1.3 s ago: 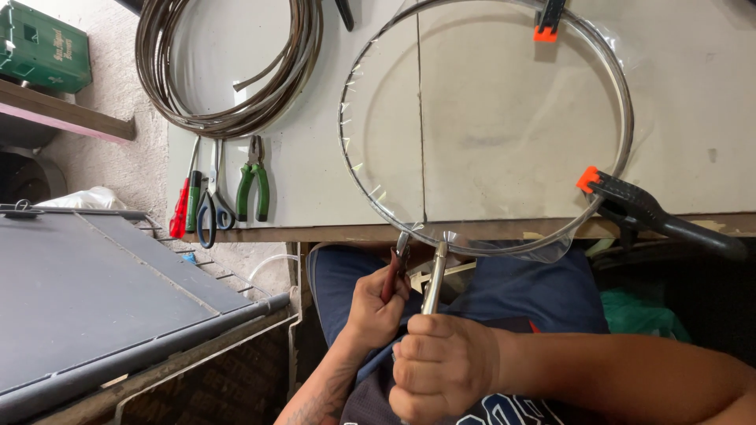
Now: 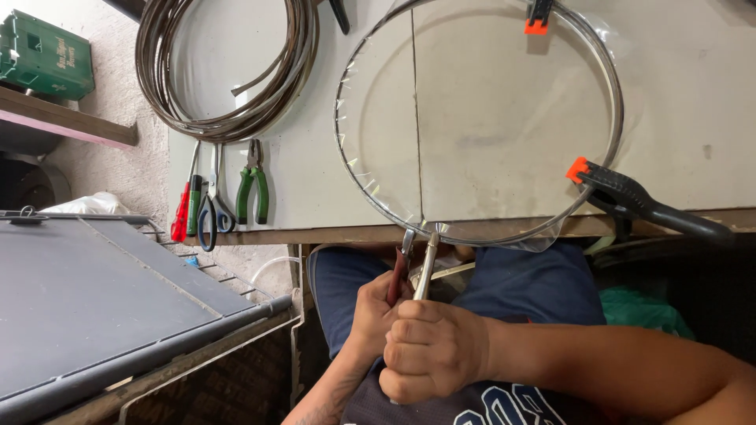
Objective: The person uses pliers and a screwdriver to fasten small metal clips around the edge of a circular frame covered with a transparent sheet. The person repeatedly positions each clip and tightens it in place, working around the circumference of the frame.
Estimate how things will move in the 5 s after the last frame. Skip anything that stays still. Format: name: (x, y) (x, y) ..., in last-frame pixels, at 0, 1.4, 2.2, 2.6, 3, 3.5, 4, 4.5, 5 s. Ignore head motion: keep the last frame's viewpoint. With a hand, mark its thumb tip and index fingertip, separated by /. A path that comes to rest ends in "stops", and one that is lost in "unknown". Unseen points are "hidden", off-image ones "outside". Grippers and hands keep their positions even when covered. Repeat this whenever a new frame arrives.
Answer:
red-handled pliers: (399, 268) (386, 267) (373, 263) (365, 261) (369, 267) (369, 265) (376, 269) (381, 269) (372, 265)
left hand: (412, 296)/(397, 308) (378, 307)/(397, 297) (365, 301)/(382, 295) (354, 299)/(353, 302) (353, 307)/(368, 306) (359, 309)/(355, 309) (362, 311)/(357, 311) (364, 313)/(368, 317) (361, 305)/(376, 302)
right hand: (387, 369)/(390, 374) (389, 361)/(396, 363) (394, 361)/(401, 366) (394, 357)/(400, 364) (392, 359)/(397, 366) (393, 354)/(397, 363) (393, 354)/(397, 364) (389, 357)/(396, 362) (394, 363)/(396, 368)

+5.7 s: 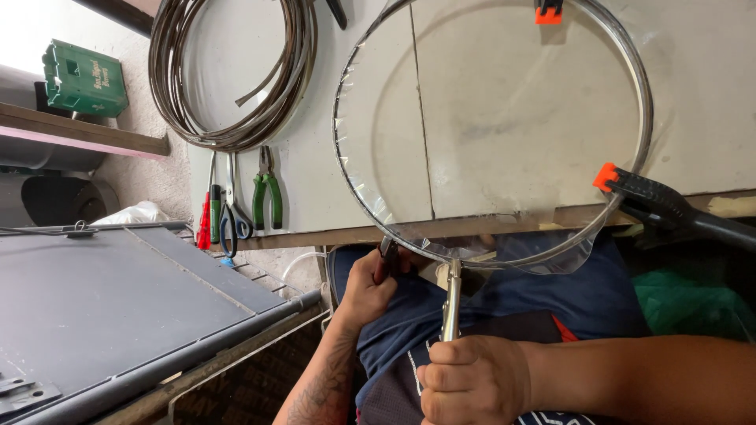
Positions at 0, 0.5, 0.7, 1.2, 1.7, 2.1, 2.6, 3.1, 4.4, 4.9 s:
red-handled pliers: (385, 260) (385, 259) (387, 260) (391, 261) (391, 264) (390, 265) (391, 267) (385, 274) (371, 265) (360, 259)
silver locking pliers: (451, 305) (449, 304) (450, 304) (448, 304) (448, 304) (449, 304) (449, 303) (447, 301) (442, 293) (443, 294)
left hand: (389, 281)/(401, 271) (391, 277)/(405, 262) (394, 278)/(408, 257) (399, 277)/(398, 280) (397, 278)/(387, 281) (393, 278)/(382, 281) (397, 282)/(399, 286) (387, 297)/(392, 296) (368, 301)/(359, 304) (348, 296)/(365, 286)
right hand: (422, 419)/(438, 406) (416, 414)/(434, 404) (416, 411)/(439, 409) (417, 403)/(433, 408) (415, 410)/(436, 407) (414, 412)/(439, 408) (413, 412)/(435, 407) (420, 402)/(425, 409) (414, 381)/(419, 393) (412, 386)/(420, 394)

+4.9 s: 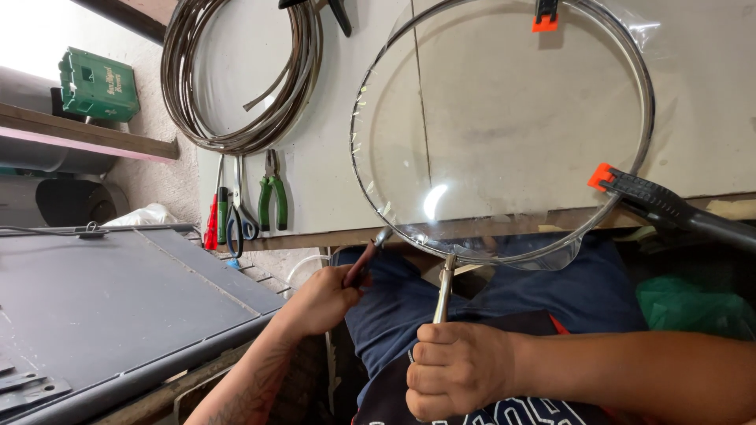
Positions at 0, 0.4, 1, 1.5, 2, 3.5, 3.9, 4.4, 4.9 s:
red-handled pliers: (364, 260) (355, 247) (369, 239) (364, 238) (365, 244) (390, 254) (384, 259) (400, 257) (399, 255)
silver locking pliers: (444, 293) (445, 293) (455, 300) (469, 309) (466, 309) (462, 303) (462, 302) (464, 303) (471, 310)
left hand: (352, 296)/(369, 286) (351, 282)/(328, 286) (366, 264)/(363, 262) (358, 261)/(364, 255) (362, 271)/(372, 268) (389, 283)/(413, 251) (380, 288)/(390, 282) (393, 285)/(396, 282) (396, 280)/(386, 280)
right hand: (413, 382)/(421, 390) (414, 382)/(419, 389) (421, 409)/(443, 404) (438, 387)/(457, 404) (438, 393)/(461, 407) (433, 408)/(447, 411) (432, 394)/(446, 409) (437, 401)/(450, 411) (435, 387)/(458, 408)

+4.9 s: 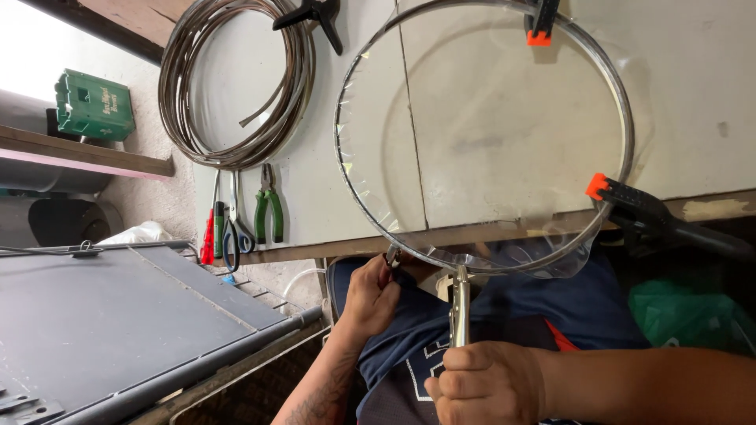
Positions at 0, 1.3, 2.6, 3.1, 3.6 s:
red-handled pliers: (390, 260) (407, 276) (413, 262) (344, 227) (336, 215)
silver locking pliers: (459, 309) (448, 303) (439, 276) (442, 256) (443, 259)
metal hoop with clear sheet and clamps: (484, 136) (481, 135) (490, 120) (511, 103) (506, 105)
left hand: (389, 285)/(379, 285) (403, 298)/(403, 298) (412, 288)/(412, 285) (363, 266)/(347, 237) (423, 262)/(447, 278)
right hand: (427, 385)/(450, 406) (421, 410)/(440, 408) (410, 365)/(415, 367) (412, 315)/(416, 322) (418, 306)/(396, 321)

